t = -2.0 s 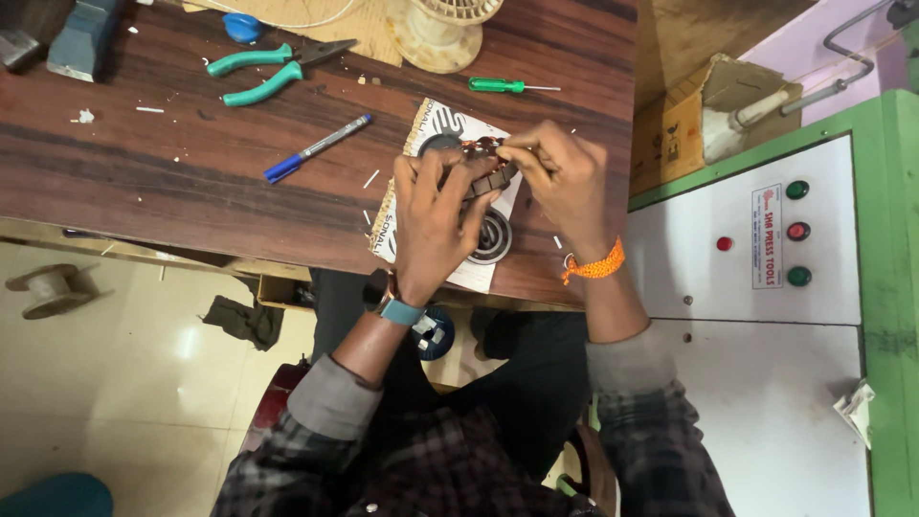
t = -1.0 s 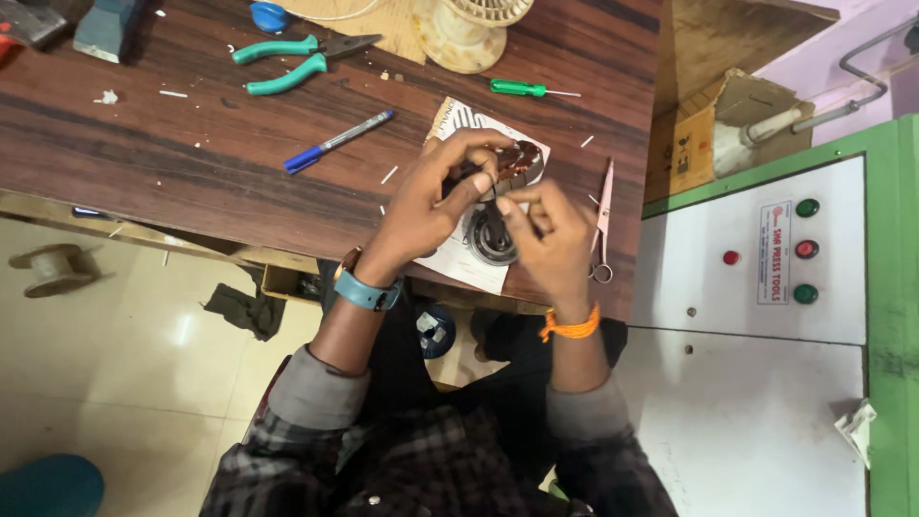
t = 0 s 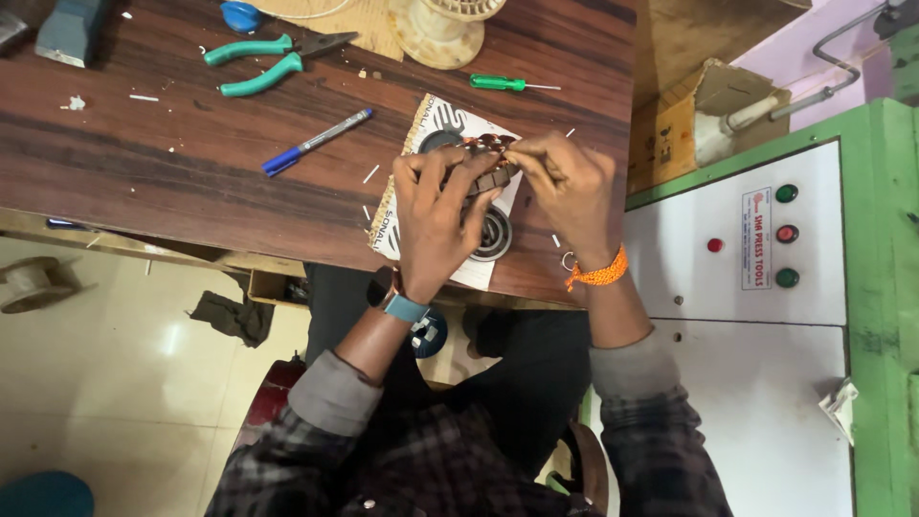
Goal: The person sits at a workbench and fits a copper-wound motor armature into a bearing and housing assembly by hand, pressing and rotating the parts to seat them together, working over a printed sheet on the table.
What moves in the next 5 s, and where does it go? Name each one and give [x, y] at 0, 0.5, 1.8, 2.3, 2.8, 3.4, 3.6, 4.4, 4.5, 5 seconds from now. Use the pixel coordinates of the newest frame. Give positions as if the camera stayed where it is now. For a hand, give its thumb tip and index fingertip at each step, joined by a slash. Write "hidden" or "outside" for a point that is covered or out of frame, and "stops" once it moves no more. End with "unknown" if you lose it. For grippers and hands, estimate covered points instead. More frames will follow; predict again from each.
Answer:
left hand: [494, 191]/[491, 151] [485, 167]/[429, 75] [491, 186]/[473, 169] [486, 175]/[421, 84] [474, 172]/[483, 139] [491, 198]/[490, 152] [480, 194]/[488, 152] [486, 172]/[424, 80] [484, 173]/[428, 80] [471, 171]/[483, 149]
right hand: [511, 152]/[521, 148] [494, 136]/[505, 132] [520, 154]/[526, 150] [490, 134]/[501, 130] [493, 199]/[499, 199] [489, 220]/[491, 221] [512, 204]/[509, 197] [486, 138]/[500, 133] [492, 139]/[505, 136] [491, 193]/[501, 192]

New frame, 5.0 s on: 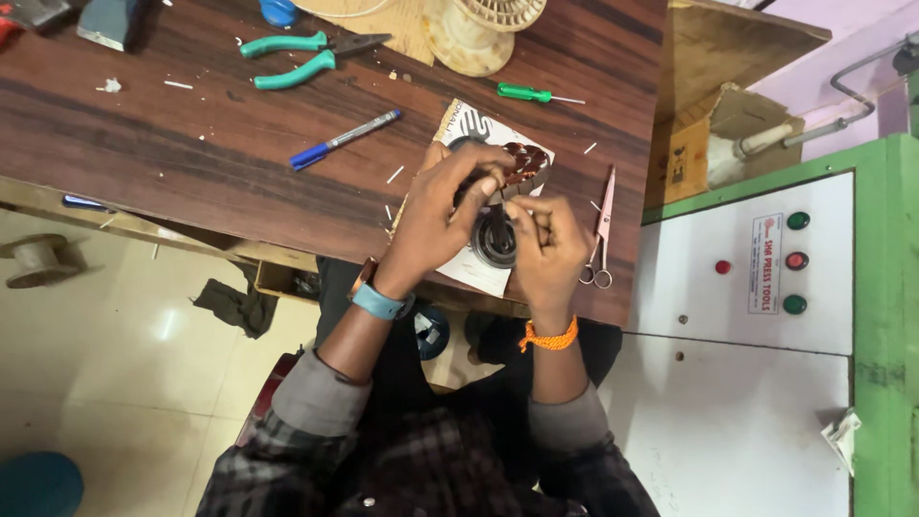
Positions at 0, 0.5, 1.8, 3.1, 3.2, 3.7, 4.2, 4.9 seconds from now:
left hand: [494, 179]/[508, 159] [514, 215]/[517, 160] [519, 194]/[467, 93] [509, 197]/[514, 165] [519, 211]/[511, 156] [513, 202]/[514, 164] [521, 199]/[486, 121] [493, 180]/[504, 157]
right hand: [510, 202]/[520, 201] [502, 222]/[508, 230] [517, 152]/[532, 152] [501, 221]/[506, 227] [508, 222]/[511, 228] [548, 180]/[554, 171] [524, 157]/[532, 154] [500, 210]/[507, 217]

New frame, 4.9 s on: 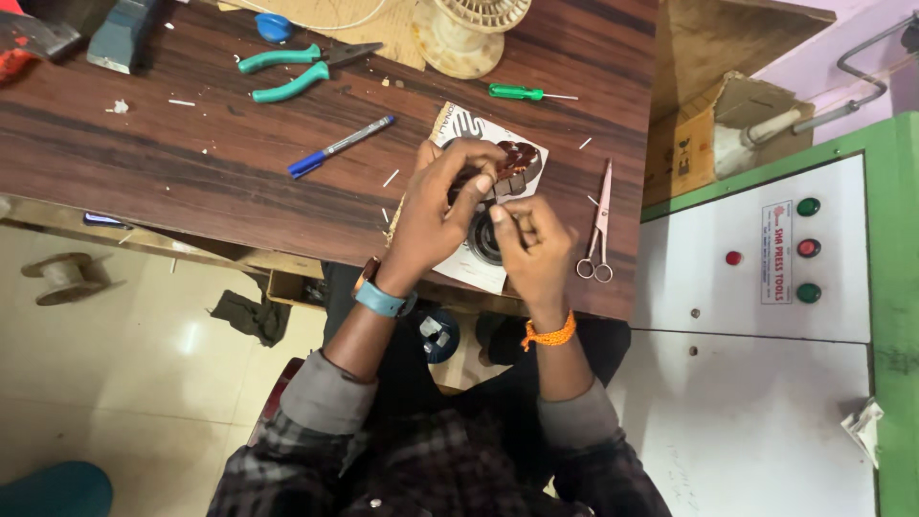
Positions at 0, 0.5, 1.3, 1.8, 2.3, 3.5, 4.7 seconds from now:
left hand: [486, 178]/[497, 155] [513, 198]/[511, 153] [517, 201]/[485, 124] [490, 178]/[466, 106] [514, 206]/[501, 146] [513, 204]/[489, 145] [492, 195]/[493, 159]
right hand: [497, 209]/[505, 215] [547, 215]/[546, 209] [522, 147]/[531, 144] [513, 184]/[528, 182] [520, 216]/[521, 218] [514, 156]/[525, 152] [495, 228]/[501, 236]

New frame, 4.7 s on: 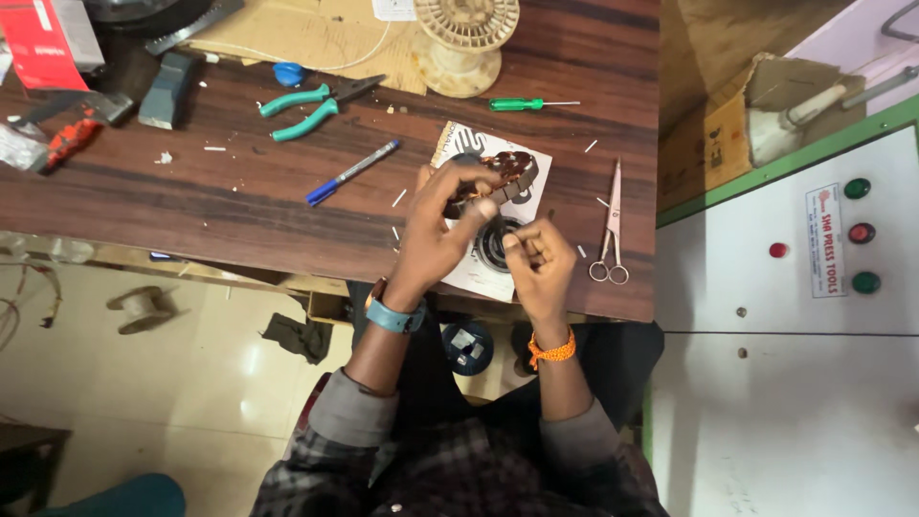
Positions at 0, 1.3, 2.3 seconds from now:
left hand: [494, 205]/[492, 171] [500, 205]/[439, 123] [475, 192]/[484, 175]
right hand: [509, 237]/[515, 245] [503, 159]/[513, 156] [489, 226]/[493, 231]

